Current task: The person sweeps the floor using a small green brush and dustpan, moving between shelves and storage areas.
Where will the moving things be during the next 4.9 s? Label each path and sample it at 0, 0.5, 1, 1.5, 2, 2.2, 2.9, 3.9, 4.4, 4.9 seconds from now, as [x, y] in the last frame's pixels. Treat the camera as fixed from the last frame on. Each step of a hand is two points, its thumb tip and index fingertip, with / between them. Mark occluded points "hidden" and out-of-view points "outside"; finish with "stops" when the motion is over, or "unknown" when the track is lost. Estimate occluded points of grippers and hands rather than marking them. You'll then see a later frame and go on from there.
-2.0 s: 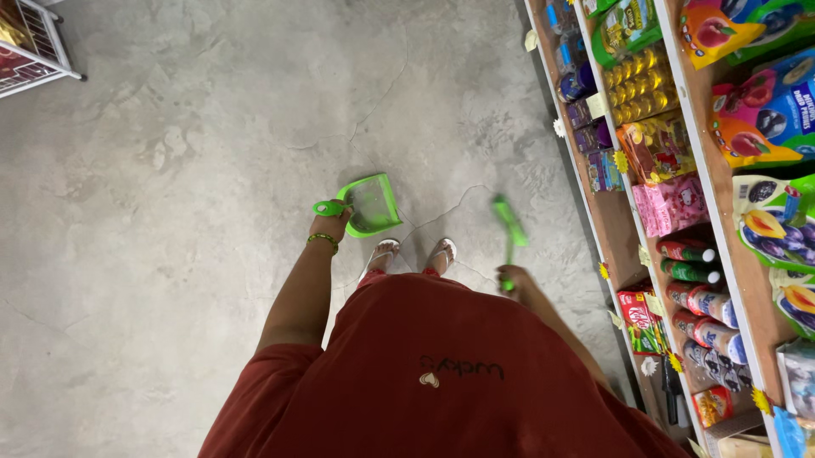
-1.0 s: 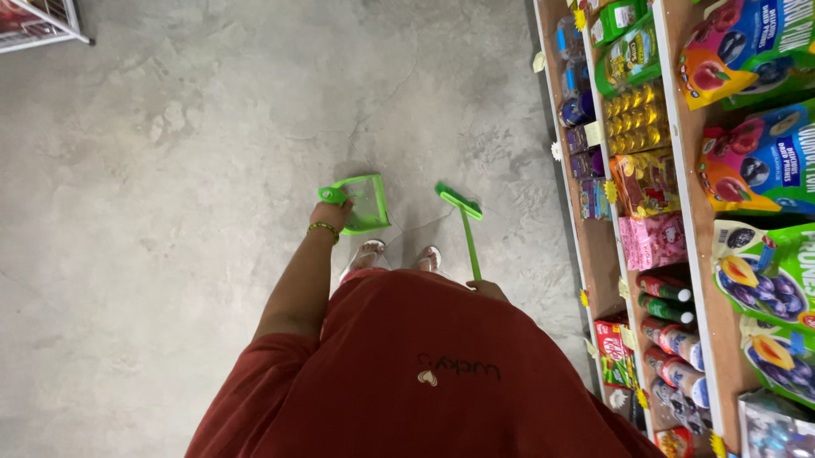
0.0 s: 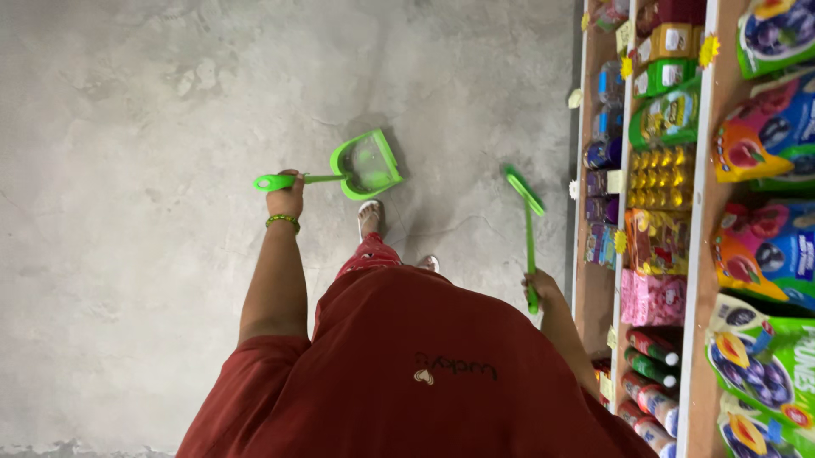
green long-handled dustpan: [363, 165] [325, 159] [316, 152] [314, 146] [311, 140] [315, 134] [330, 104] [324, 108] [325, 116] [302, 155]
small green broom: [530, 229] [514, 226] [379, 190] [489, 187] [375, 163] [424, 133] [483, 99] [463, 83] [400, 88] [448, 46]
left hand: [301, 177]/[297, 175] [278, 157]/[273, 154] [284, 147]/[278, 144] [287, 148]/[281, 145] [289, 130]/[282, 127] [288, 123]/[282, 120] [304, 130]/[295, 128] [311, 126]/[303, 127] [297, 137]/[289, 140] [271, 202]/[271, 209]
right hand: [523, 270]/[521, 267] [500, 247]/[498, 249] [417, 227]/[414, 218] [480, 214]/[476, 216] [414, 197]/[410, 191] [454, 170]/[453, 165] [488, 124]/[487, 130] [477, 112]/[477, 116] [458, 91]/[445, 91] [453, 71]/[456, 73]

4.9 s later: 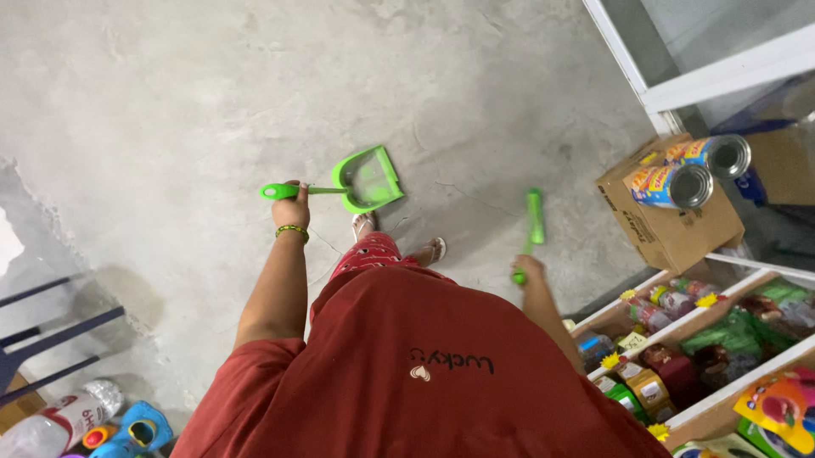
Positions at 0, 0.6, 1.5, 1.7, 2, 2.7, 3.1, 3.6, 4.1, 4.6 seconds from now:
green long-handled dustpan: [364, 179] [322, 173] [305, 164] [325, 156] [363, 138] [417, 109] [420, 107] [422, 106] [410, 110] [359, 118]
small green broom: [532, 233] [400, 203] [370, 188] [419, 168] [520, 166] [511, 165] [495, 142] [550, 154] [486, 125] [504, 130]
left hand: [305, 183]/[300, 184] [298, 180]/[290, 177] [298, 170]/[292, 165] [306, 162]/[302, 159] [326, 141]/[319, 136] [389, 129]/[379, 123] [395, 124]/[384, 119] [399, 121]/[389, 118] [375, 117]/[368, 120] [304, 137]/[302, 142]
right hand: [515, 249]/[516, 252] [435, 244]/[437, 229] [406, 224]/[406, 215] [437, 216]/[439, 203] [517, 202]/[516, 195] [503, 200]/[505, 204] [533, 176]/[526, 169] [542, 188]/[541, 186] [534, 154]/[529, 144] [493, 158]/[491, 162]

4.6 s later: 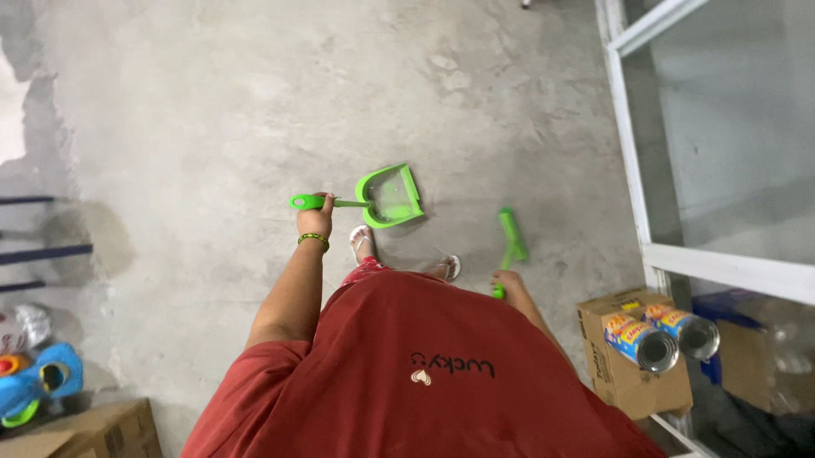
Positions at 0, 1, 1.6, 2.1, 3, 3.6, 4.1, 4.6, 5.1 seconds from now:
green long-handled dustpan: [387, 196] [310, 186] [306, 186] [302, 187] [368, 129] [378, 123] [378, 121] stops
small green broom: [511, 249] [438, 209] [423, 183] [375, 209] [529, 175] [480, 156] [453, 127] [505, 144] [457, 126]
left hand: [331, 195]/[328, 197] [277, 192]/[274, 192] [280, 188]/[276, 187] [276, 185]/[274, 186] [330, 136]/[323, 135] [349, 128]/[341, 129] [348, 117]/[341, 119] [353, 118]/[345, 121] [358, 114]/[349, 116]
right hand: [492, 269]/[489, 271] [434, 239]/[436, 241] [449, 225]/[447, 218] [386, 243]/[388, 242] [531, 192]/[530, 197] [474, 187]/[473, 190] [495, 159]/[491, 154] [494, 180]/[492, 174] [505, 156]/[500, 153]

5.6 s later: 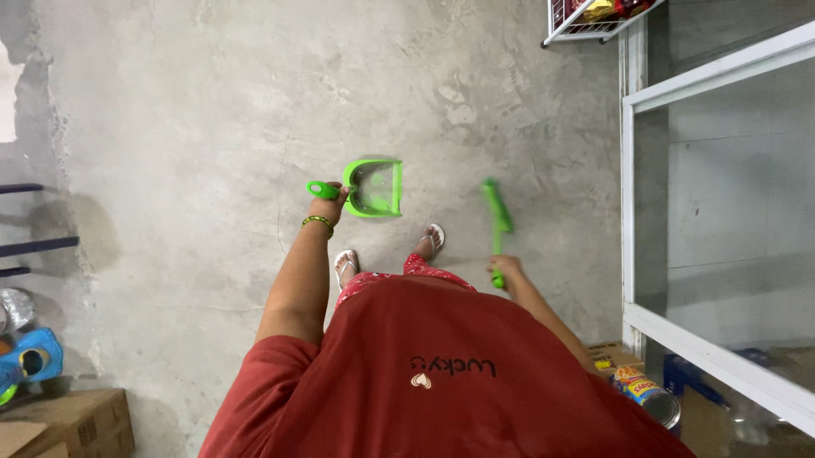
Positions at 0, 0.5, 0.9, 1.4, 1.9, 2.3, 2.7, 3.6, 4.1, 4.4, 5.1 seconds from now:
green long-handled dustpan: [372, 188] [381, 187] [377, 130] [348, 89] [342, 81] [342, 77] [340, 73] [324, 63] [328, 46] [333, 36] [337, 39]
small green broom: [498, 226] [443, 198] [562, 194] [459, 160] [538, 145] [427, 124] [458, 100] [385, 89] [537, 57] [560, 69] [437, 30]
left hand: [348, 189]/[339, 186] [350, 172]/[344, 172] [310, 142]/[308, 144] [298, 86]/[295, 90] [302, 80]/[297, 81] [314, 78]/[307, 79] [314, 68]/[307, 69] [297, 59]/[292, 63] [285, 56]/[281, 61] [297, 52]/[292, 58] [309, 45]/[302, 52]
right hand: [489, 257]/[486, 257] [489, 240]/[482, 229] [552, 228]/[551, 229] [460, 186]/[464, 196] [531, 170]/[533, 176] [429, 167]/[429, 166] [477, 144]/[476, 140] [432, 129]/[429, 123] [544, 81]/[545, 87] [543, 93]/[543, 95] [497, 55]/[491, 56]

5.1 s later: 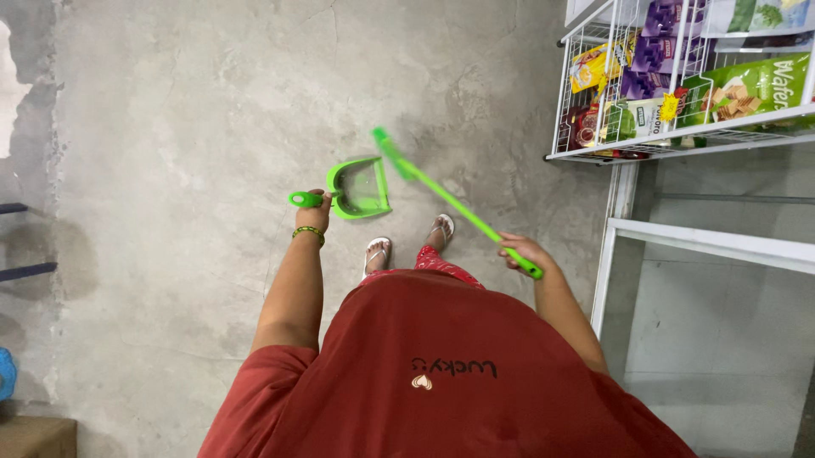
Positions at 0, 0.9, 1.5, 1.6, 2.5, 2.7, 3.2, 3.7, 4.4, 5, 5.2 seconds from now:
green long-handled dustpan: [357, 188] [354, 191] [353, 191] [353, 191] [365, 182] [371, 181] [388, 161] [368, 80] [335, 56] [332, 54] [330, 52]
small green broom: [450, 198] [404, 213] [513, 206] [466, 218] [501, 204] [440, 202] [504, 149] [484, 149] [497, 115] [419, 77] [480, 74]
left hand: [329, 194]/[322, 193] [330, 199]/[321, 196] [327, 203]/[318, 199] [328, 200]/[320, 197] [338, 186]/[328, 185] [349, 179]/[339, 179] [327, 159]/[324, 164] [316, 103]/[314, 107] [302, 69]/[297, 74] [300, 55]/[297, 61] [299, 53]/[296, 60]
right hand: [500, 240]/[494, 230] [457, 240]/[447, 232] [500, 236]/[501, 238] [469, 250]/[470, 253] [492, 239]/[493, 241] [466, 234]/[462, 231] [533, 190]/[527, 183] [481, 180]/[482, 182] [490, 145]/[490, 148] [465, 116]/[461, 109] [488, 112]/[491, 113]

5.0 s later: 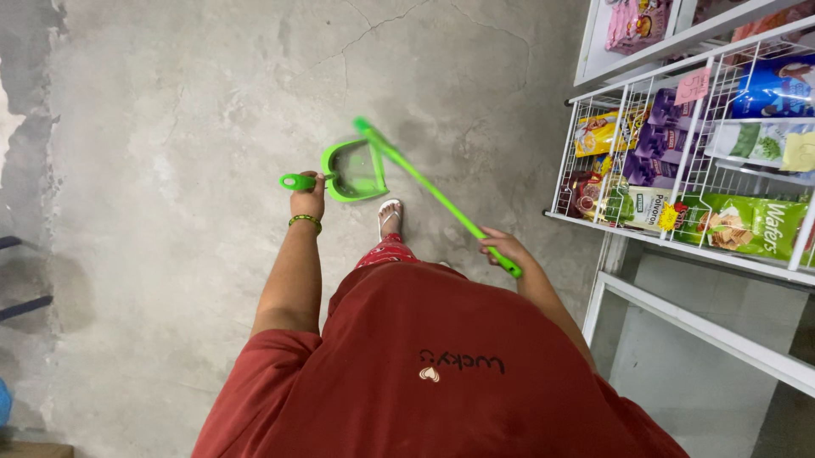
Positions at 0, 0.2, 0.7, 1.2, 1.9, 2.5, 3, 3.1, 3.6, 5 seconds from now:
green long-handled dustpan: [353, 170] [350, 168] [349, 162] [352, 150] [359, 113] [356, 113] [359, 105] [365, 102] [365, 42] outside
small green broom: [436, 192] [494, 191] [415, 195] [469, 125] [454, 115] [498, 60] [417, 125] [414, 123] [539, 23] [394, 5]
left hand: [321, 175]/[317, 176] [320, 172]/[316, 173] [329, 163]/[323, 164] [314, 153]/[309, 157] [334, 140]/[326, 144] [332, 136]/[325, 143] [336, 118]/[331, 125] [336, 110]/[330, 116] [316, 73]/[313, 78] outside
right hand: [478, 239]/[473, 223] [499, 231]/[502, 228] [433, 231]/[429, 223] [502, 157]/[503, 148] [468, 156]/[465, 150] [523, 96]/[523, 85] [466, 141]/[453, 139] [480, 127]/[465, 125] [547, 68]/[547, 69] [424, 43]/[419, 45]

